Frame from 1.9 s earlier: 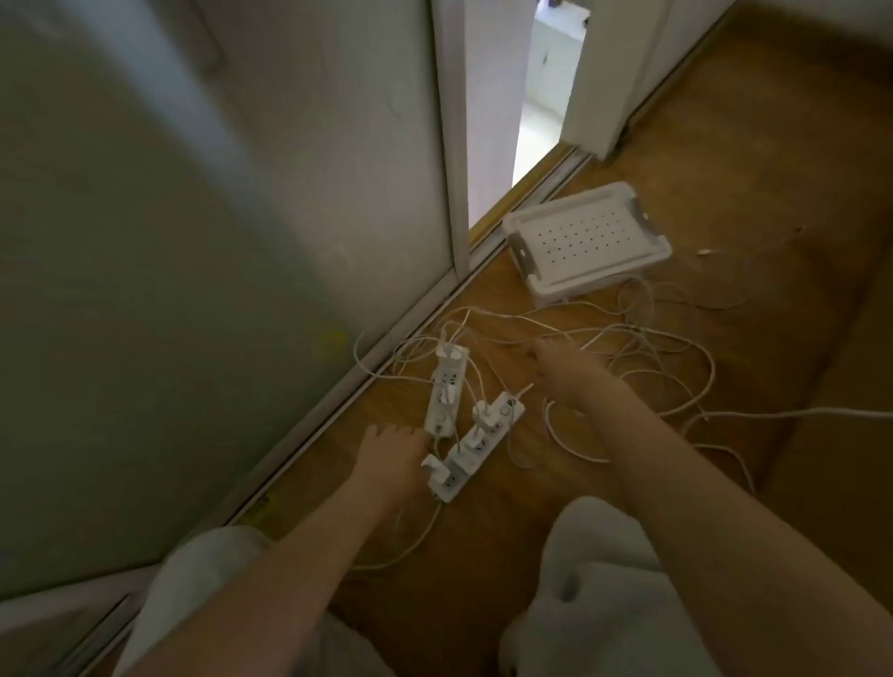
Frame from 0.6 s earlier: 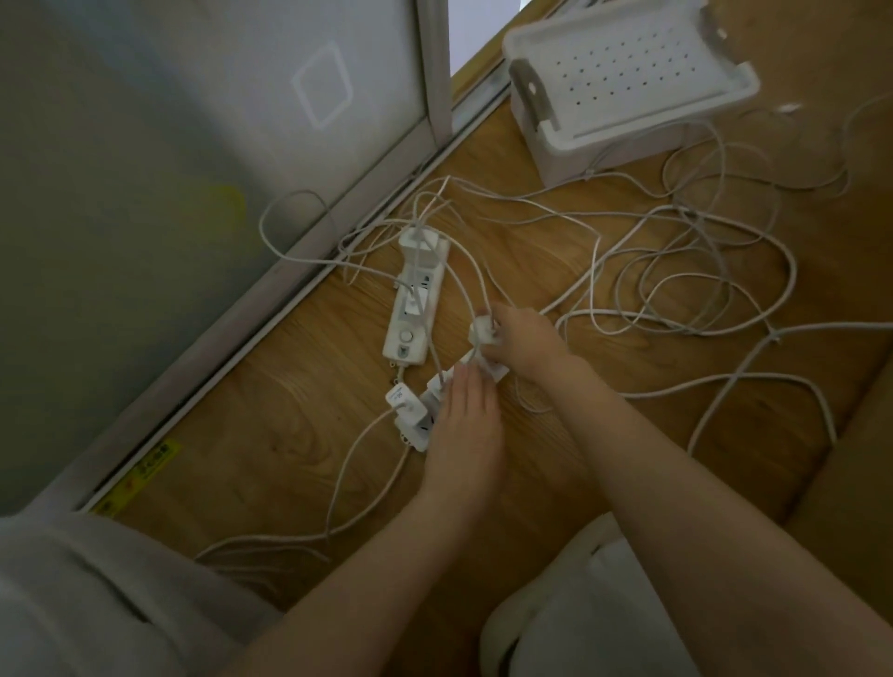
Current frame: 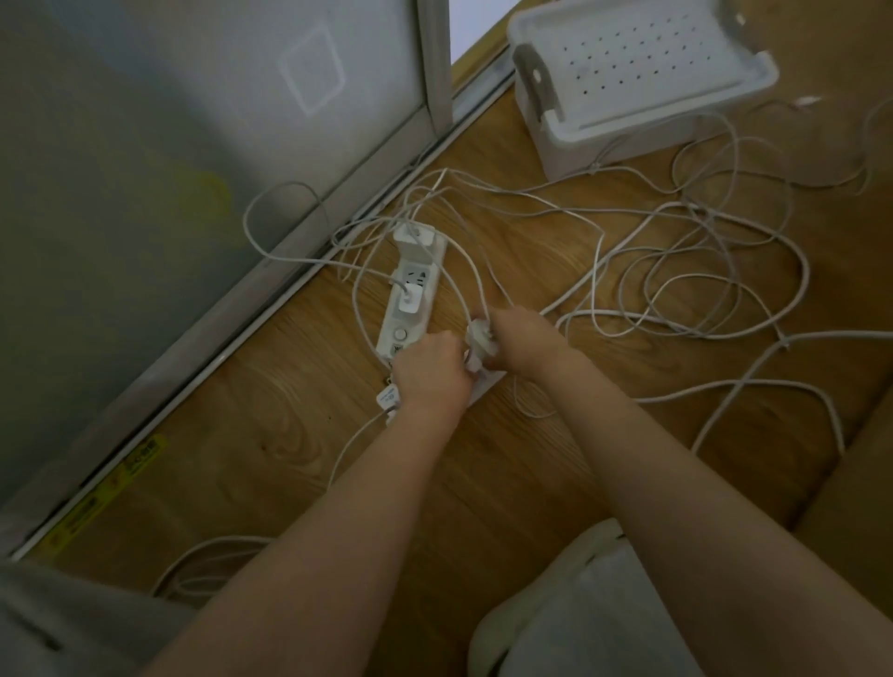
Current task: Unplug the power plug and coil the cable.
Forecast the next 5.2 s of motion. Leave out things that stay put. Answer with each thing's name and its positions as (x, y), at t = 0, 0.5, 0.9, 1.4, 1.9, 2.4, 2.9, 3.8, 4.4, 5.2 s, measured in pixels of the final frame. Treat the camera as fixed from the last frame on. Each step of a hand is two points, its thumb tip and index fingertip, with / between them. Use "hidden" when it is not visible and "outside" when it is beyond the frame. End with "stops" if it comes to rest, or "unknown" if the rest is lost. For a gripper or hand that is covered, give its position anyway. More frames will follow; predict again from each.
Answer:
large white charger with cable: (480, 339) (494, 290) (535, 307) (494, 308) (466, 168) hidden hidden hidden hidden hidden
left hand: (464, 357)/(452, 356) (459, 361)/(452, 360) (486, 345)/(468, 320) (527, 323)/(499, 277) (499, 187)/(512, 120) unknown
right hand: (481, 357)/(470, 317) (492, 320)/(486, 266) (520, 340)/(527, 287) (486, 293)/(500, 316) (543, 54)/(547, 91) unknown

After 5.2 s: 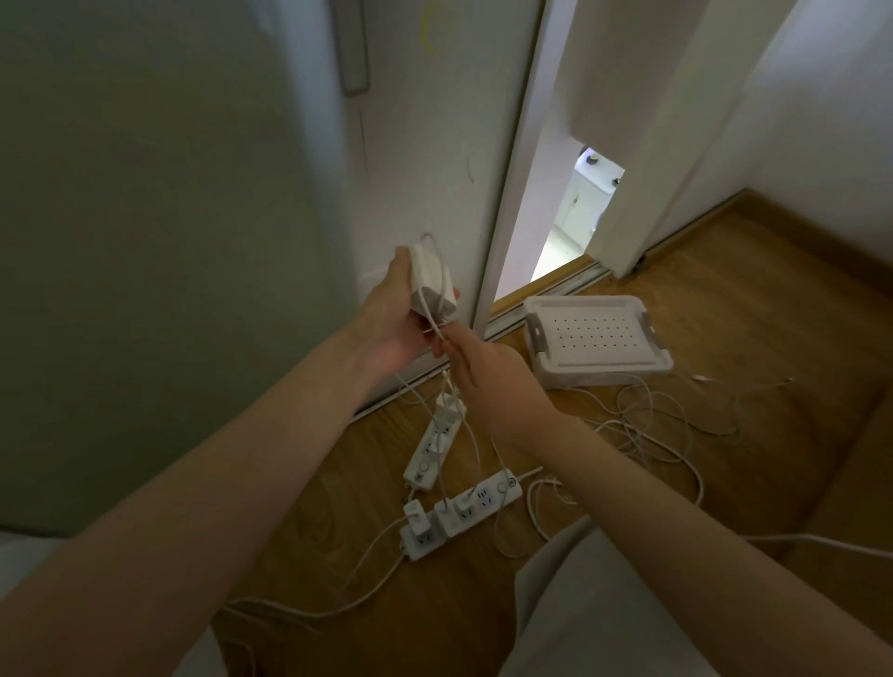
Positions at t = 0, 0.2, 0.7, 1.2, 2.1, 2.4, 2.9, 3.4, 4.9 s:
large white charger with cable: (431, 282) (424, 267) (390, 323) (402, 291) (433, 356) (405, 327) (422, 333) (387, 339) (401, 388)
left hand: (409, 247)/(444, 278) (420, 230)/(456, 257) (424, 297)/(388, 331) (381, 258)/(424, 279) (451, 324)/(420, 366) (396, 288)/(412, 336) (433, 303)/(437, 320) (382, 328)/(413, 330) (402, 371)/(414, 377)
right hand: (445, 340)/(434, 345) (471, 349)/(470, 361) (463, 292)/(482, 319) (432, 350)/(420, 351) (465, 313)/(464, 325) (435, 383)/(418, 362) (441, 380)/(435, 372) (436, 346)/(413, 346) (429, 397)/(430, 367)

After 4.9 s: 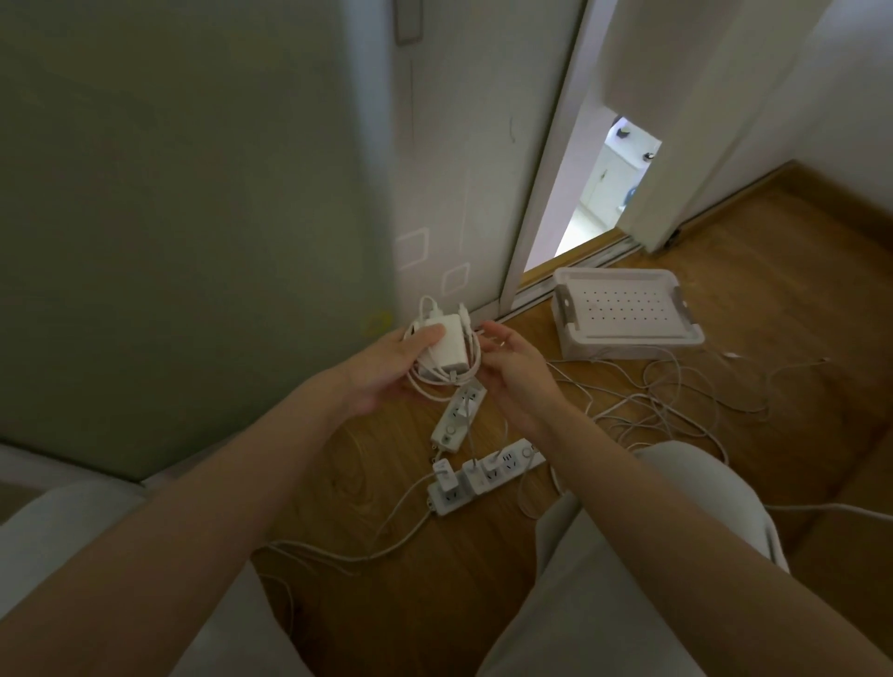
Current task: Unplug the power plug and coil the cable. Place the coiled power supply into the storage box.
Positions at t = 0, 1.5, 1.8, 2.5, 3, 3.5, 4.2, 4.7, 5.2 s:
large white charger with cable: (442, 345) (615, 324) (593, 338) (631, 364) (644, 374) (645, 368) (587, 330) (596, 350) (598, 356)
white plastic storage box: (625, 324) (625, 324) (625, 311) (604, 336) (609, 336) (595, 336) (582, 343) (585, 364) (589, 374)
white perforated box lid: (627, 306) (627, 306) (627, 300) (609, 325) (614, 325) (600, 326) (585, 334) (588, 354) (594, 364)
left hand: (445, 327)/(454, 335) (564, 324)/(588, 305) (558, 318)/(586, 306) (565, 377)/(565, 372) (547, 344)/(571, 340) (538, 351)/(558, 350) (595, 320)/(583, 321) (606, 344)/(590, 345) (608, 350)/(592, 350)
right hand: (470, 354)/(470, 326) (597, 326)/(615, 318) (581, 339)/(597, 332) (613, 356)/(625, 362) (634, 353)/(646, 356) (629, 353)/(639, 352) (629, 304)/(631, 307) (652, 343)/(661, 354) (671, 361)/(668, 372)

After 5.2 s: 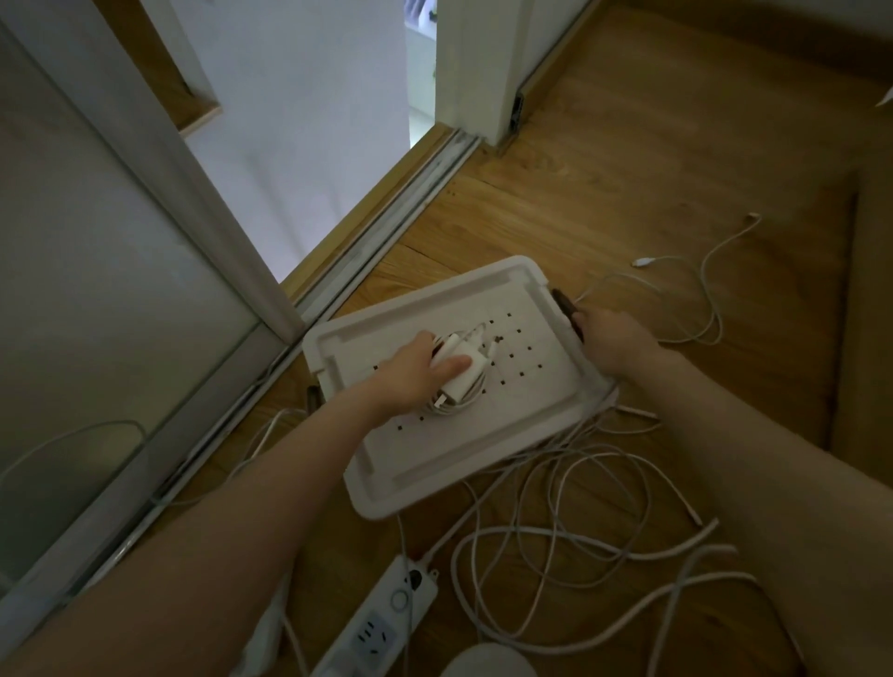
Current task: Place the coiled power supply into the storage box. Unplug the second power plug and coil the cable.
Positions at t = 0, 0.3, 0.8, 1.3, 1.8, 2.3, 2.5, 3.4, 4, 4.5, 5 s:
large white charger with cable: (459, 367) (458, 359) (497, 404) (563, 365) (551, 323) (515, 369) (507, 377) (481, 393) (476, 394) (493, 401) (493, 401)
white plastic storage box: (459, 396) (468, 399) (468, 399) (468, 399) (468, 399) (468, 399) (464, 383) (535, 339) (535, 335) (547, 324) (547, 324)
white perforated box lid: (458, 382) (462, 380) (462, 380) (458, 332) (479, 220) (418, 273) (423, 265) stops
left hand: (469, 354)/(448, 355) (467, 340)/(450, 339) (526, 453)/(487, 375) (438, 432)/(432, 407) (429, 330)/(417, 292) (363, 384)/(405, 343) (352, 445)/(387, 431) (445, 430)/(457, 413) (425, 425)/(461, 375) (267, 629)/(269, 597) outside
right hand: (576, 317)/(576, 333) (498, 317)/(512, 286) (468, 380)/(488, 380) (544, 338)/(561, 329) (526, 295)/(547, 289) (490, 347)/(514, 348) (480, 357)/(507, 356) (476, 405)/(488, 372) (477, 391)/(472, 366) (370, 639)/(337, 596) outside/(330, 654)

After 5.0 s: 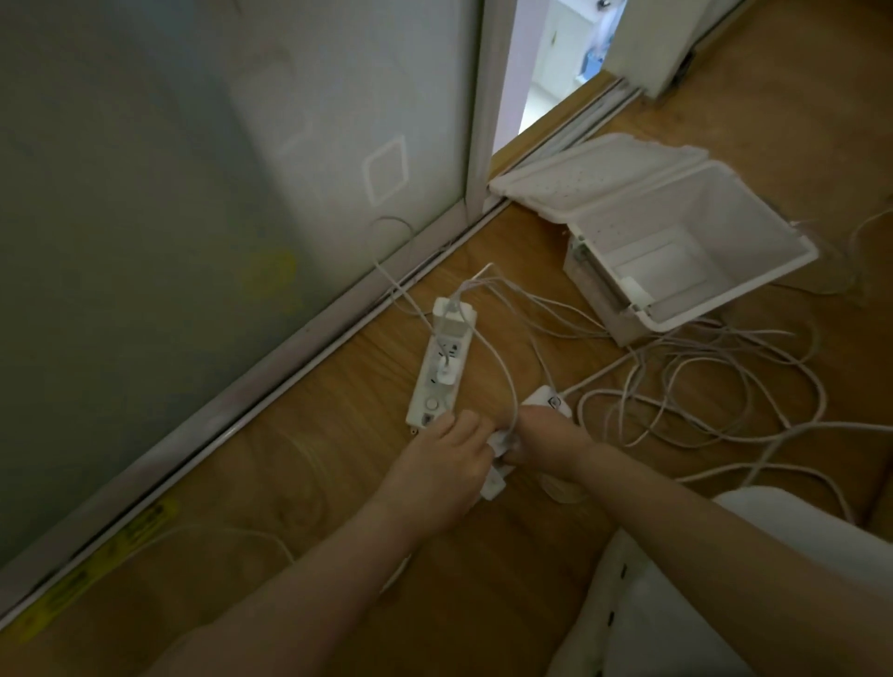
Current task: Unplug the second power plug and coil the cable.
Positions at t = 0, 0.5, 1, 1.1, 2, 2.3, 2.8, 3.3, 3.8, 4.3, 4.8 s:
slim white charger with cable: (500, 442) (497, 447) (500, 448) (501, 448) (542, 400) (563, 370) (551, 305) (525, 155) (420, 50) (444, 88) (473, 52)
left hand: (477, 477)/(475, 465) (494, 480)/(468, 452) (502, 481)/(471, 446) (503, 481)/(470, 449) (480, 485)/(460, 472) (527, 355)/(519, 345) (582, 247)/(593, 264) (583, 34)/(618, 62) outside (449, 46)/(421, 57) (467, 51)/(443, 48)
right hand: (497, 454)/(492, 434) (494, 452)/(483, 433) (482, 469)/(481, 453) (476, 467)/(483, 454) (515, 420)/(525, 380) (531, 356)/(542, 322) (579, 280)/(602, 194) (547, 192)/(566, 94) (588, 187)/(578, 210) outside (537, 191)/(513, 210)

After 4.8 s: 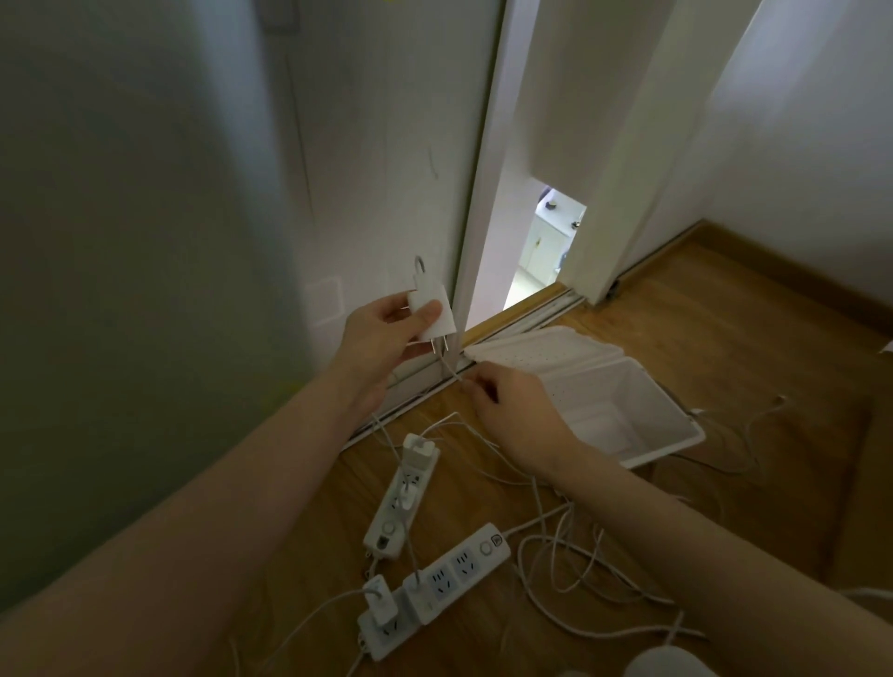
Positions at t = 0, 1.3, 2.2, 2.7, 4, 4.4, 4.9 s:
slim white charger with cable: (433, 310) (446, 293) (448, 330) (453, 373) (492, 358) (496, 397) (456, 292)
left hand: (433, 304)/(424, 295) (439, 294)/(453, 290) (452, 323)/(451, 309) (449, 390)/(467, 358) (501, 351)/(508, 335) (487, 406)/(509, 379) (453, 306)/(454, 285)
right hand: (464, 374)/(452, 381) (465, 326)/(447, 348) (461, 349)/(467, 366) (497, 300)/(504, 314) (508, 369)/(521, 391) (534, 353)/(541, 371) (495, 374)/(470, 397)

